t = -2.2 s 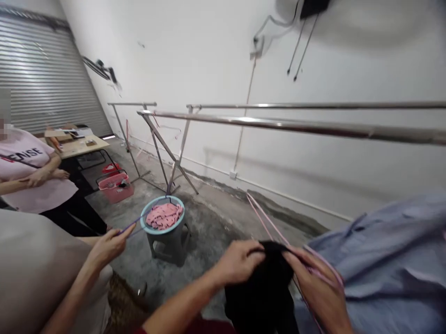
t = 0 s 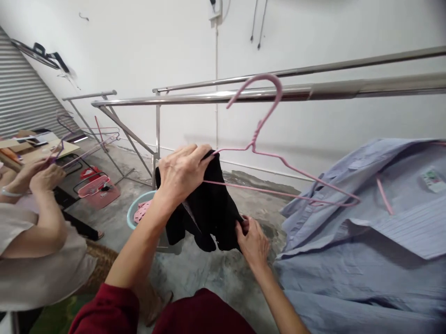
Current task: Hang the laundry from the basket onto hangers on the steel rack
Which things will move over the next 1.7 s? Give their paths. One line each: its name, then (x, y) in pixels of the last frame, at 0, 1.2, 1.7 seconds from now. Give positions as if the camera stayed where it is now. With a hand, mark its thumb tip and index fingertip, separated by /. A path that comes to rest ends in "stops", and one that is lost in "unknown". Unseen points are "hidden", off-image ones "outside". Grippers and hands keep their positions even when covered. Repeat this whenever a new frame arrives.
black buttoned cardigan: (206, 209) (206, 224) (185, 210)
pink wire hanger: (258, 165) (191, 189) (179, 188)
left hand: (215, 156)/(211, 154) (167, 187)/(169, 180) (158, 184)/(159, 180)
right hand: (236, 221)/(240, 217) (265, 195)/(262, 191) (220, 209)/(225, 211)

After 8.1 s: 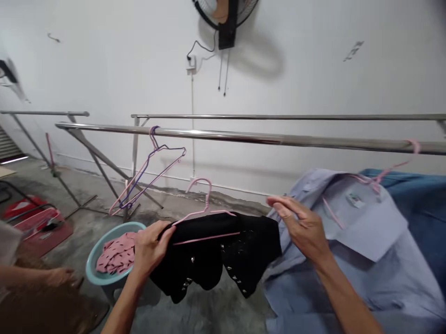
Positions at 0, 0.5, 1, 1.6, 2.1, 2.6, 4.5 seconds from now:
black buttoned cardigan: (213, 252) (215, 247) (225, 246) (226, 240) (225, 244) (224, 236) (243, 249)
pink wire hanger: (207, 221) (216, 211) (213, 199) (226, 203) (225, 208) (226, 206) (263, 195)
left hand: (172, 227)/(172, 228) (181, 212)/(180, 212) (178, 202)/(175, 198) (189, 201)/(190, 198) (193, 202)/(196, 200) (198, 199)/(199, 198) (195, 185)/(200, 178)
right hand: (273, 207)/(265, 203) (283, 225)/(271, 219) (303, 226)/(292, 220) (293, 232)/(289, 224) (295, 239)/(290, 232) (277, 234)/(271, 227) (343, 230)/(335, 232)

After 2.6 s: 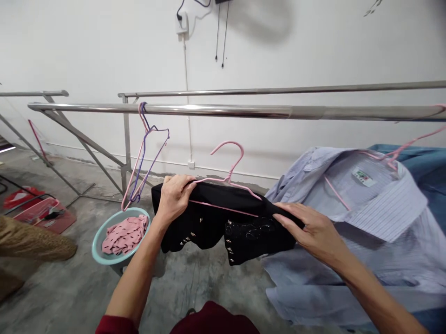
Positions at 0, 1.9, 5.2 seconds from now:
black buttoned cardigan: (223, 221) (244, 234) (217, 173)
pink wire hanger: (226, 190) (267, 177) (229, 160)
left hand: (195, 184)/(196, 183) (191, 169)/(196, 161) (153, 239)/(159, 243)
right hand: (279, 216)/(272, 209) (357, 211)/(344, 212) (171, 196)/(175, 195)

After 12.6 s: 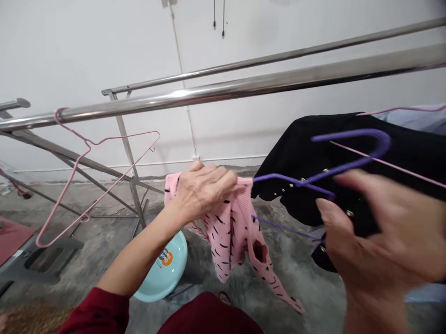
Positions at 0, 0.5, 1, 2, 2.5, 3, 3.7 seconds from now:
pink top with black dashes: (230, 227) (203, 225) (225, 235) (210, 225) (198, 233) (198, 252) (200, 230)
purple wire hanger: (296, 195) (260, 186) (215, 210) (196, 201) (187, 200) (197, 203) (199, 206)
left hand: (240, 187)/(225, 184) (205, 189)/(205, 185) (182, 220)/(183, 215) (165, 207)/(167, 203) (154, 204)/(156, 201) (160, 208)/(164, 205) (163, 211)/(166, 209)

